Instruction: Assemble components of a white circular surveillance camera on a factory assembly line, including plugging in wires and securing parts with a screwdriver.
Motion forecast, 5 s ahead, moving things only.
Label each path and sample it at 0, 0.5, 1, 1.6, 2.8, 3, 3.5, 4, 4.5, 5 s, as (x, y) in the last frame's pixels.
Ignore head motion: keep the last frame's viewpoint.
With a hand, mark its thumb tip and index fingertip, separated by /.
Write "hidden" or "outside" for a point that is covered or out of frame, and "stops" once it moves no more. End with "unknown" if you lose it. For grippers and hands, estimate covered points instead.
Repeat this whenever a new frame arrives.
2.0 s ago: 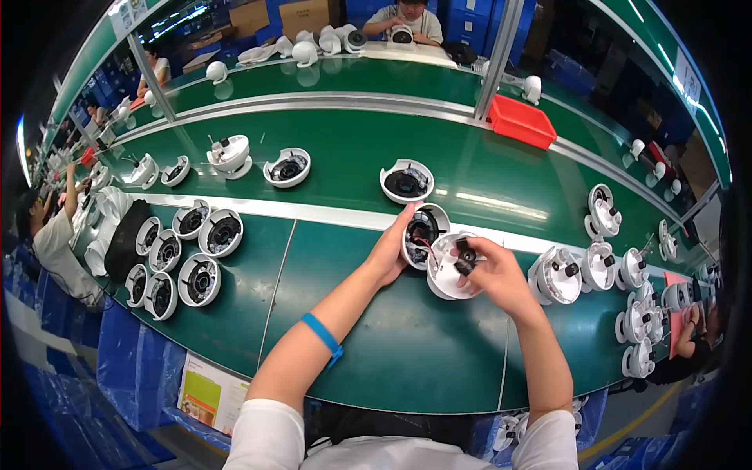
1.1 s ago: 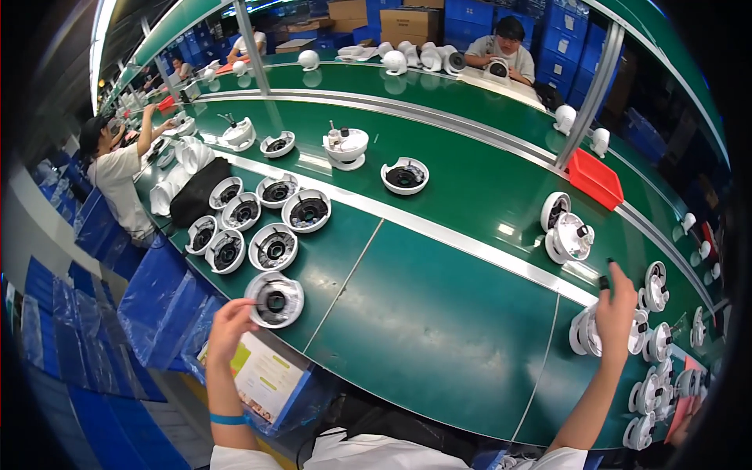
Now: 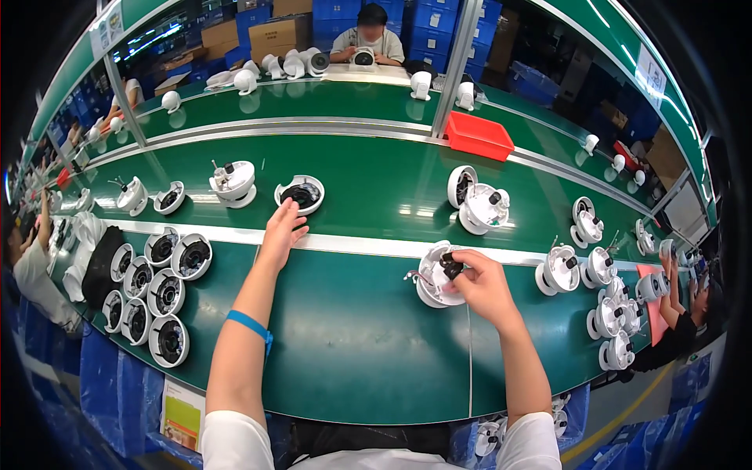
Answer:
white camera cover with black insert: (300, 195) (347, 265) (358, 277) (348, 289) (341, 295) (337, 290) (344, 292) (343, 289) (341, 287) (364, 283)
left hand: (293, 202)/(291, 198) (327, 258)/(338, 251) (334, 260)/(358, 258) (342, 303)/(358, 259) (344, 313)/(358, 263) (331, 285)/(347, 256) (350, 302)/(353, 260) (358, 304)/(351, 260) (333, 275)/(346, 258) (370, 291)/(365, 256)
right hand: (455, 278)/(447, 257) (428, 287)/(412, 275) (403, 293)/(395, 281) (375, 319)/(371, 309) (377, 317)/(368, 308) (374, 311)/(366, 299) (370, 327)/(362, 312) (370, 323)/(368, 319) (392, 295)/(383, 283) (381, 316)/(378, 309)

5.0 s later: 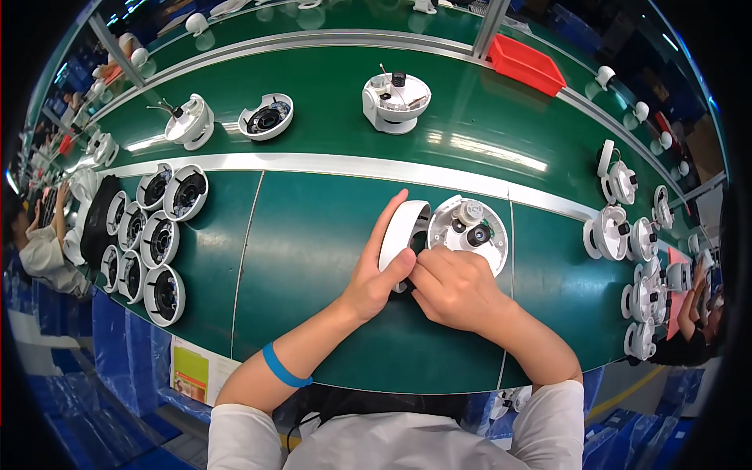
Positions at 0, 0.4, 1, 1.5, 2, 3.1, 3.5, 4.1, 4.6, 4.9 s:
white camera cover with black insert: (404, 241) (434, 241) (533, 121) (567, 127) stops
white camera base with wires: (468, 236) (468, 236) (530, 166) (582, 164) stops
white camera cover with black insert: (266, 117) (266, 117) (266, 117) (316, 143) (370, 204) (373, 233) (374, 237) (378, 241) (372, 232) (376, 234)
white camera base with wires: (396, 102) (396, 102) (396, 102) (457, 104) (476, 182) (447, 230) stops
left hand: (411, 251)/(403, 194) (417, 237)/(411, 191) (331, 117)/(325, 118) (317, 151)/(299, 142) (333, 203)/(350, 195) (330, 223)/(380, 206) (353, 246)/(367, 193) (383, 281)/(371, 193) (322, 226)/(368, 193) (329, 222)/(371, 193)
right hand: (420, 283)/(418, 273) (446, 267)/(448, 264) (539, 150)/(536, 139) (467, 97)/(461, 69) (484, 171)/(479, 143) (400, 278)/(392, 261) (401, 279)/(393, 266) (402, 282)/(394, 274) (406, 263)/(389, 246) (396, 276)/(381, 262)

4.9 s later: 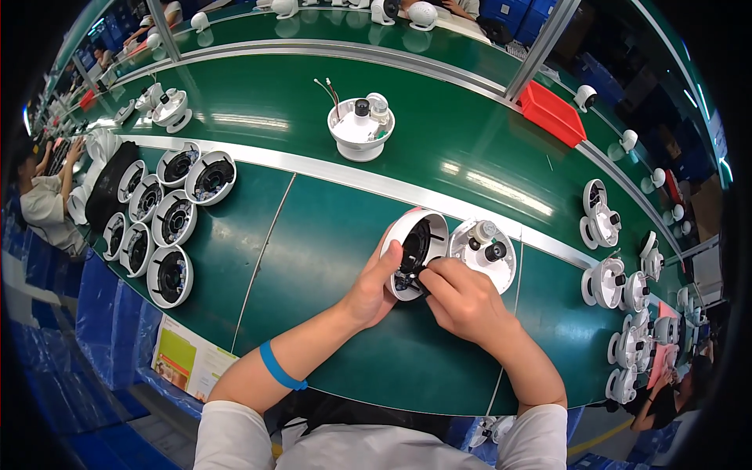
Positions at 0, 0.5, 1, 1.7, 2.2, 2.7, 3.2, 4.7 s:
white camera cover with black insert: (415, 253) (424, 256) (415, 249) (453, 258) (443, 267) (502, 263) (556, 169) (571, 180)
white camera base with wires: (482, 255) (482, 255) (482, 255) (482, 255) (487, 290) (542, 289) (574, 196) (583, 215)
white camera cover with black insert: (210, 177) (210, 177) (210, 177) (210, 177) (210, 177) (210, 177) (219, 175) (390, 238)
left hand: (389, 234)/(420, 214) (427, 270)/(424, 214) (389, 225)/(424, 219) (444, 267)/(440, 215) (425, 250)/(436, 231) (319, 194)/(343, 200) (214, 185)/(227, 197) (338, 209)/(390, 201)
right hand: (432, 292)/(425, 277) (429, 300)/(427, 289) (455, 276)/(449, 259) (446, 294)/(448, 290) (488, 282)/(491, 269) (568, 262)/(561, 255) (586, 177)/(582, 173) (431, 280)/(426, 261)

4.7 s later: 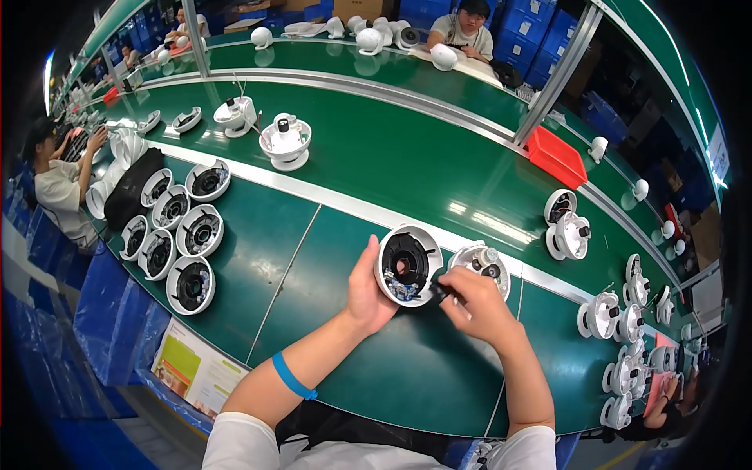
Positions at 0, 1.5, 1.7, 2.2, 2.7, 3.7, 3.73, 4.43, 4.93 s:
white camera cover with black insert: (409, 266) (401, 270) (401, 271) (408, 277) (410, 275) (432, 273) (433, 274) (420, 264) (526, 203)
white camera base with wires: (479, 273) (479, 273) (479, 273) (479, 273) (479, 273) (479, 273) (479, 273) (465, 298) (530, 240)
left hand: (372, 238)/(412, 234) (388, 250)/(405, 229) (386, 245)/(405, 232) (397, 257)/(415, 237) (410, 269)/(418, 240) (432, 272)/(435, 243) (433, 273)/(435, 244) (398, 243)/(405, 233) (278, 324)/(311, 316)
right hand: (443, 300)/(440, 283) (427, 316)/(417, 293) (432, 320)/(416, 307) (419, 313)/(414, 299) (419, 310)/(414, 302) (429, 312)/(433, 301) (429, 313)/(434, 302) (477, 302)/(470, 284) (539, 219)/(534, 218)

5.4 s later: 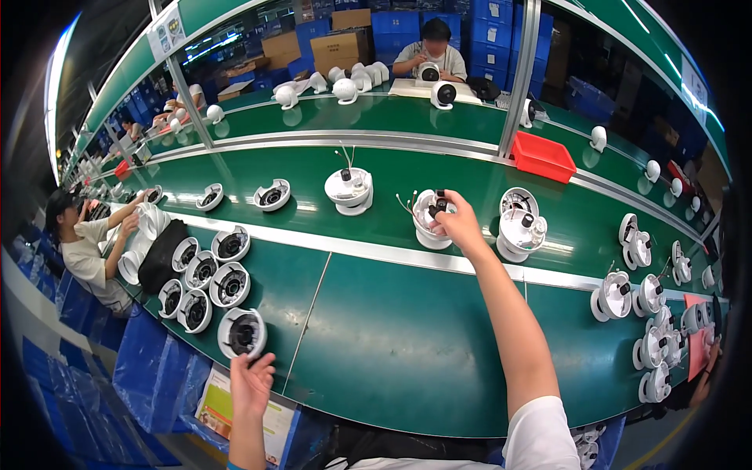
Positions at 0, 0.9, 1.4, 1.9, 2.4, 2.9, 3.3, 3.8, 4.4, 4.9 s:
white camera cover with black insert: (242, 335) (397, 267) (403, 280) (393, 280) (394, 279) (396, 283) (404, 287) (407, 292) (428, 300) (413, 293)
white camera base with wires: (436, 219) (446, 268) (447, 279) stops
white camera base with wires: (349, 190) (349, 190) (349, 190) (349, 190) (349, 190) (349, 190) (349, 190) (349, 190) (349, 190) (464, 204)
left hand: (239, 352)/(254, 348) (375, 268)/(390, 265) (365, 264)/(390, 264) (341, 258)/(382, 257) (348, 259)/(384, 257) (349, 261)/(386, 259) (362, 263)/(397, 263) (382, 280)/(395, 258) (417, 309)/(417, 264) (381, 266)/(412, 263)
right hand: (436, 215)/(436, 194) (435, 297)/(431, 283) (423, 294)/(413, 283) (417, 304)/(399, 295) (417, 307)/(404, 296) (418, 308)/(402, 300) (422, 310)/(407, 303) (411, 311)/(407, 303) (429, 305)/(423, 300) (471, 186)/(473, 177)

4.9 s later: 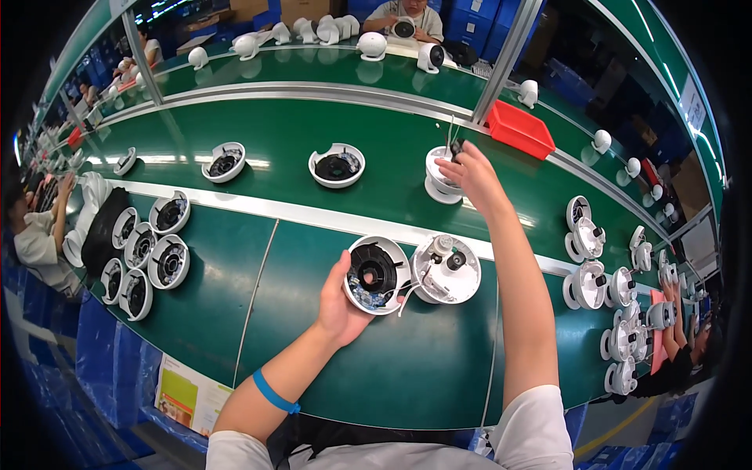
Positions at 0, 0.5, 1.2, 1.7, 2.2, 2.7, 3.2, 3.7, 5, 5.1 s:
white camera cover with black insert: (376, 275) (370, 287) (372, 288) (382, 290) (382, 287) (394, 292) (388, 285) (401, 292) (399, 283) (400, 283)
white camera base with wires: (447, 174) (509, 263) (517, 257) stops
left hand: (340, 251)/(379, 246) (332, 261)/(380, 256) (343, 263)/(384, 259) (363, 274)/(390, 260) (375, 291)/(386, 252) (399, 318)/(395, 255) (383, 299)/(390, 250) (408, 322)/(406, 259) (398, 286)/(395, 245) (399, 285)/(397, 247)
right hand: (455, 154)/(457, 142) (515, 240)/(515, 244) (416, 306)/(401, 291) (398, 319)/(390, 307) (392, 325)/(393, 313) (401, 326)/(403, 319) (400, 325)/(398, 312) (405, 314)/(406, 310) (410, 314)/(413, 310) (411, 314)/(413, 310)

